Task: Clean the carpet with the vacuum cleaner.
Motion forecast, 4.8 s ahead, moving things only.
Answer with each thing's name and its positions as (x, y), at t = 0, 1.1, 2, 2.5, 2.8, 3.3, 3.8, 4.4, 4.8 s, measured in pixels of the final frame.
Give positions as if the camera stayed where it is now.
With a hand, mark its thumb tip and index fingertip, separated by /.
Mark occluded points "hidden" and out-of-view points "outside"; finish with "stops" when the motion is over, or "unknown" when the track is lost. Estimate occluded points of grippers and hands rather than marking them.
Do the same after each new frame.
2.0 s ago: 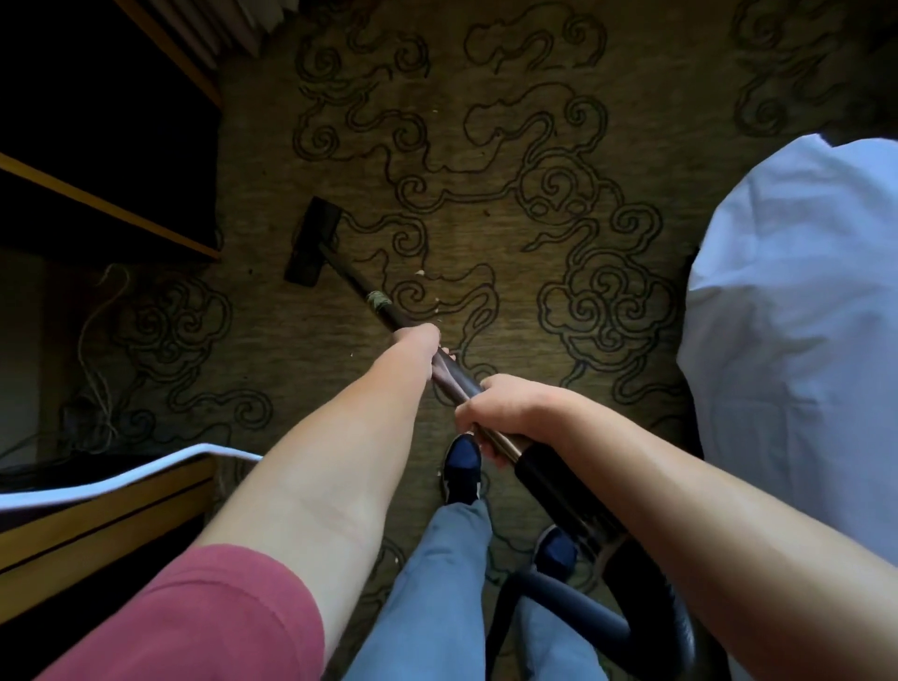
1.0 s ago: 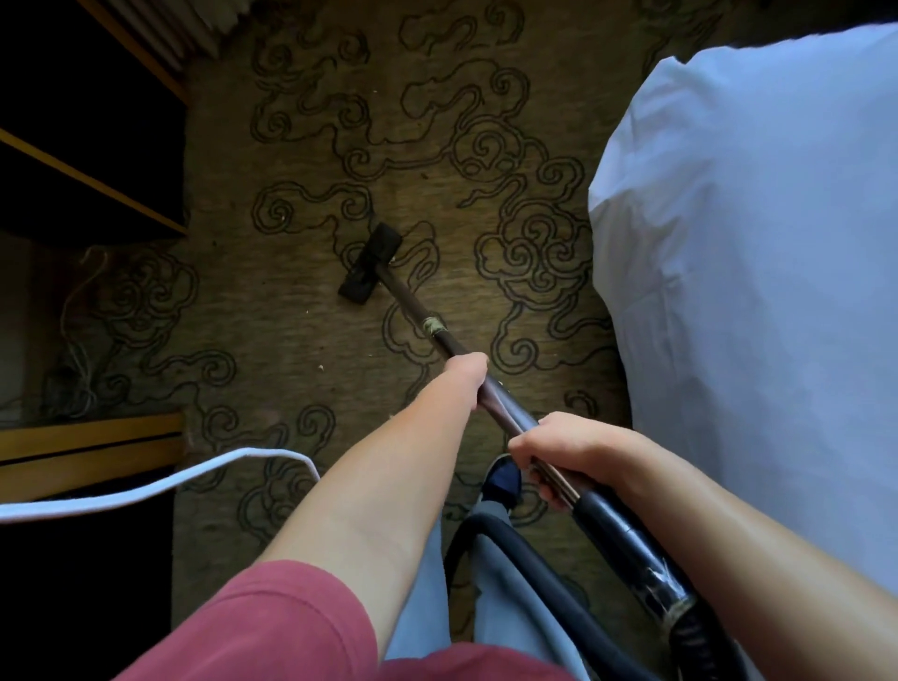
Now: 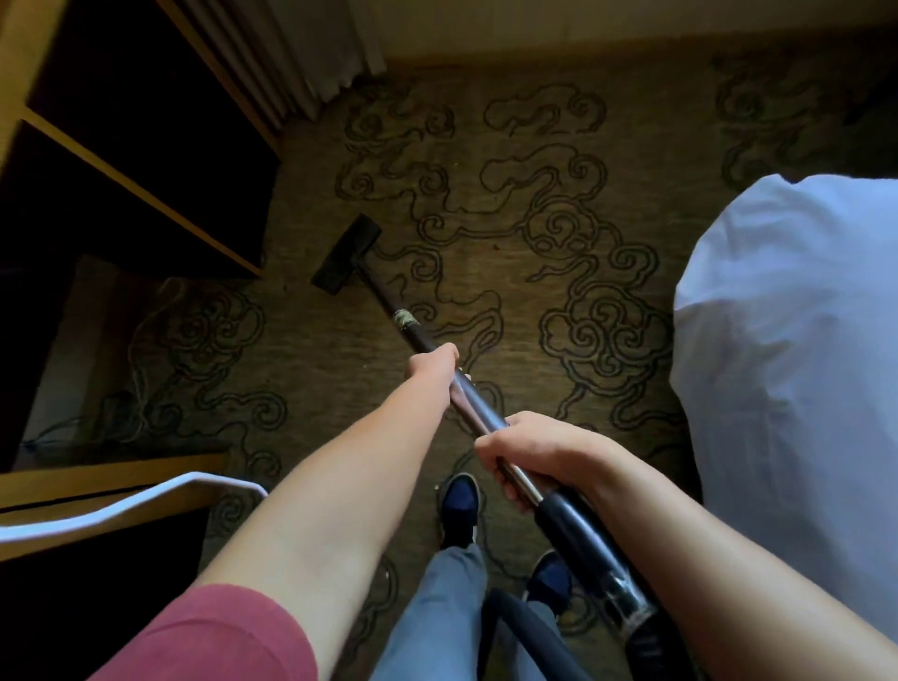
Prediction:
metal vacuum wand with black floor head and hose: (471, 404) (528, 485) outside outside outside outside outside outside outside
left hand: (461, 360)/(450, 364) (517, 436)/(509, 441) (578, 622)/(564, 613) outside outside outside outside outside (430, 605)/(426, 593)
right hand: (489, 466)/(493, 474) (548, 559)/(553, 575) outside outside outside outside outside outside outside

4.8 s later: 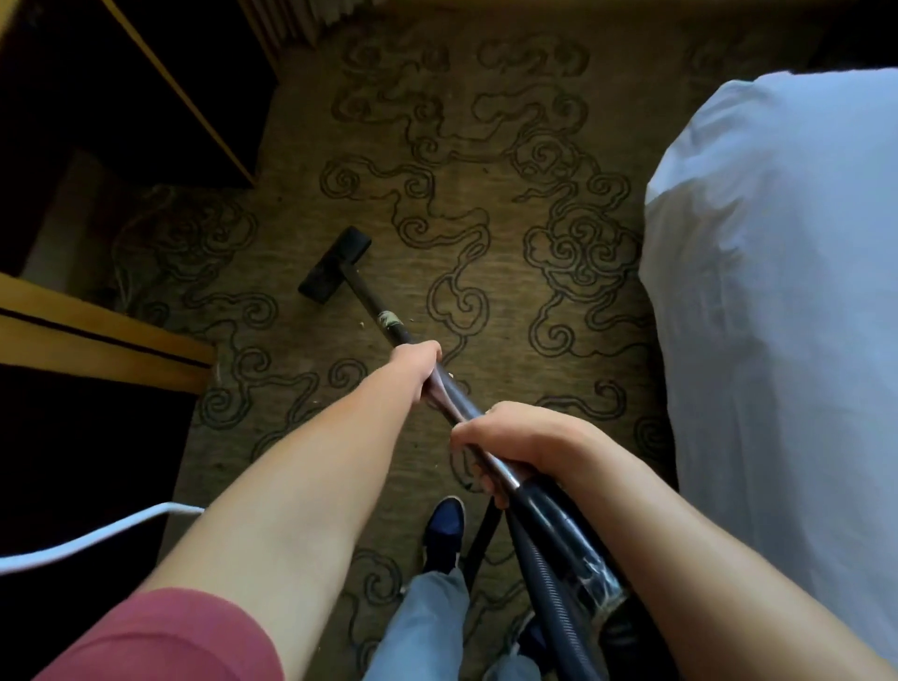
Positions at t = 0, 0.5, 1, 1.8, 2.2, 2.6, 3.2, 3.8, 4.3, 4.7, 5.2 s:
metal vacuum wand with black floor head and hose: (448, 395) (429, 379) (479, 452) (630, 671) outside outside outside outside (347, 583) (386, 584) outside
left hand: (440, 357)/(433, 364) (422, 345)/(419, 353) (467, 405)/(455, 414) (599, 589)/(579, 588) (590, 638)/(574, 634) outside outside outside/(505, 663) (342, 519)/(334, 520) (374, 524)/(373, 526) (487, 610)/(481, 608)
right hand: (457, 444)/(473, 459) (427, 405)/(443, 422) (482, 494)/(500, 514) outside outside outside outside outside (347, 677)/outside (395, 658)/outside outside

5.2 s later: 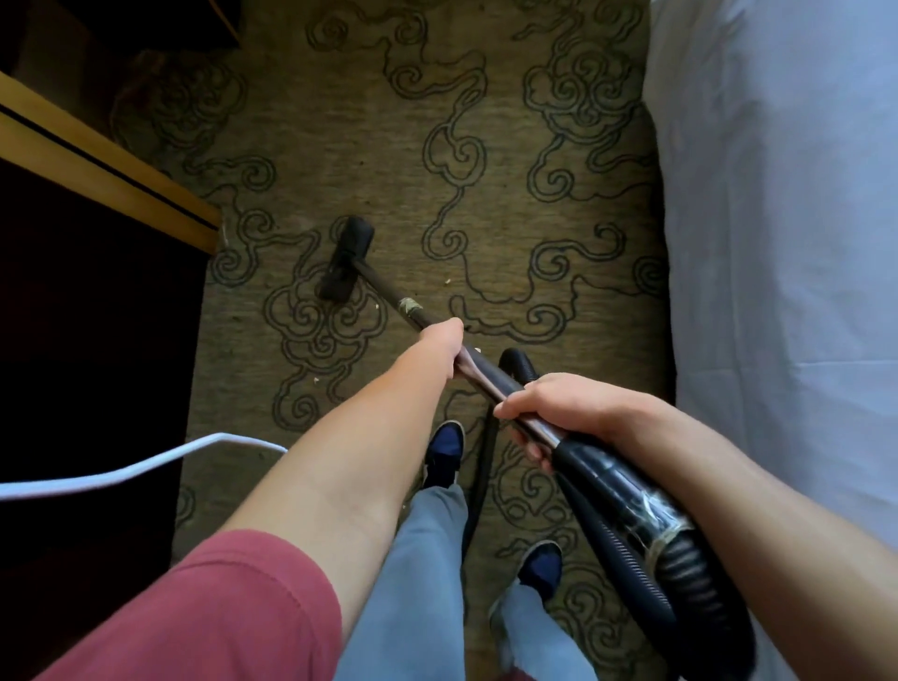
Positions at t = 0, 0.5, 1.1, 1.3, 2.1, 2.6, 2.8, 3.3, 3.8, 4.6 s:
metal vacuum wand with black floor head and hose: (483, 374) (620, 530) (599, 638) (554, 642) outside outside outside (484, 535) (453, 285) (498, 371)
left hand: (462, 329)/(460, 344) (589, 463)/(584, 462) (578, 544)/(542, 534) (538, 537)/(501, 523) outside outside (517, 642)/(517, 654) (485, 467)/(486, 462) (457, 257)/(455, 253) (488, 325)/(490, 327)
right hand: (495, 416)/(509, 430) (649, 609)/(669, 638) outside outside outside outside outside (468, 615)/(492, 600) (443, 324)/(456, 323) (500, 431)/(521, 405)

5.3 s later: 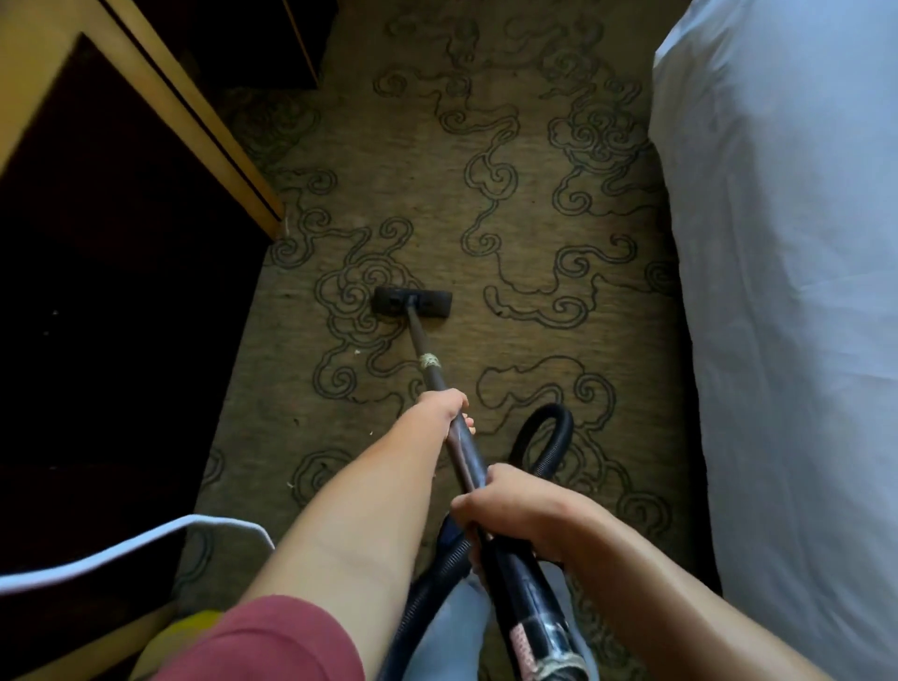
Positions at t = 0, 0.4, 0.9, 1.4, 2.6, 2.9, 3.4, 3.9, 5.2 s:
metal vacuum wand with black floor head and hose: (467, 455) (487, 582) outside outside outside outside (403, 575) (378, 452) outside
left hand: (463, 412)/(459, 409) (465, 511)/(464, 510) outside outside outside outside (408, 509)/(405, 513) (387, 407)/(385, 413) outside
right hand: (463, 517)/(476, 514) outside/(516, 673) outside outside outside outside (398, 658)/(406, 657) (369, 502)/(380, 499) outside

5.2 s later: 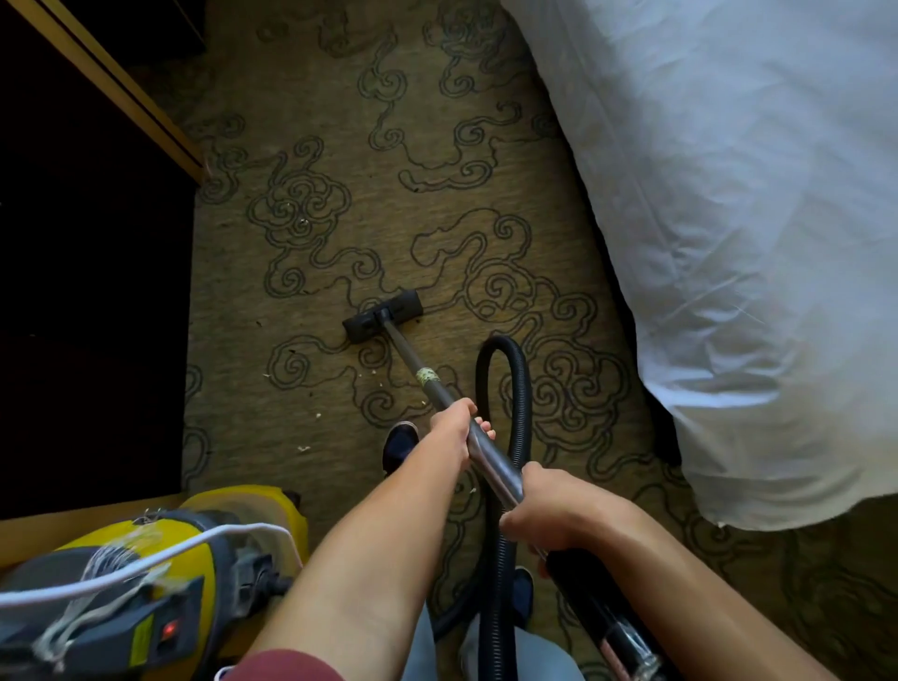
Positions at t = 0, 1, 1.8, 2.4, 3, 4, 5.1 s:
metal vacuum wand with black floor head and hose: (494, 462) (318, 261) (303, 207) (405, 273) (524, 341) (285, 170) (412, 298)
left hand: (479, 414)/(481, 417) (329, 241)/(325, 240) (309, 193)/(308, 194) (398, 255)/(400, 260) (498, 309)/(503, 318) (287, 164)/(285, 163) (401, 273)/(403, 280)
right hand: (513, 521)/(521, 493) (307, 274)/(326, 267) (289, 209)/(307, 208) (402, 272)/(421, 272) (551, 354)/(554, 338) (280, 168)/(299, 169) (414, 308)/(431, 300)

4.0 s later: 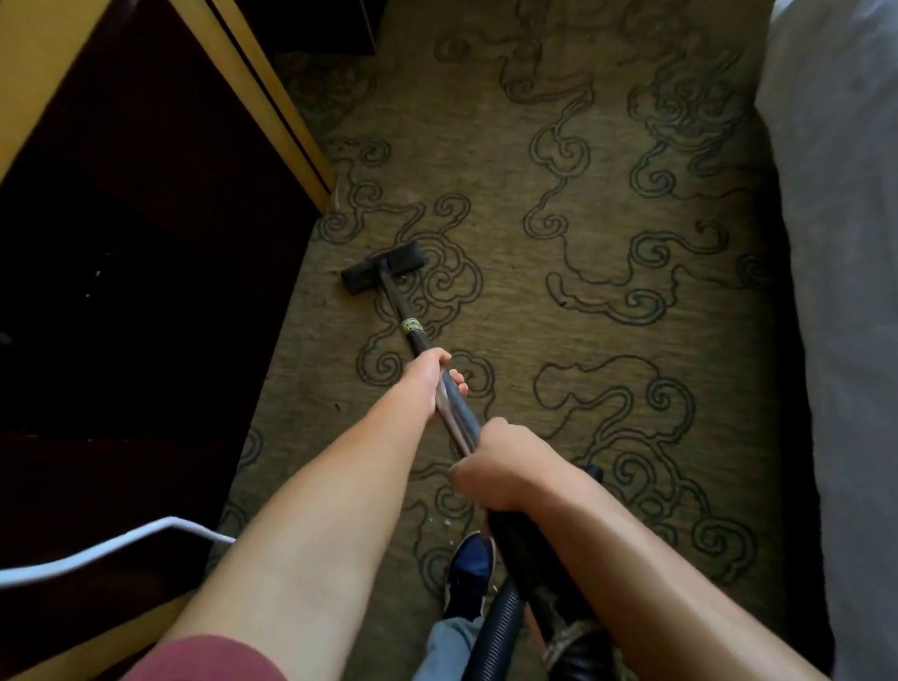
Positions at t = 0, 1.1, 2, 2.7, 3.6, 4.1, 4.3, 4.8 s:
metal vacuum wand with black floor head and hose: (457, 414) outside outside outside outside hidden hidden hidden
left hand: (454, 364)/(454, 373) (577, 626)/(580, 651) outside outside outside outside outside outside
right hand: (463, 471)/(484, 449) outside outside outside unknown

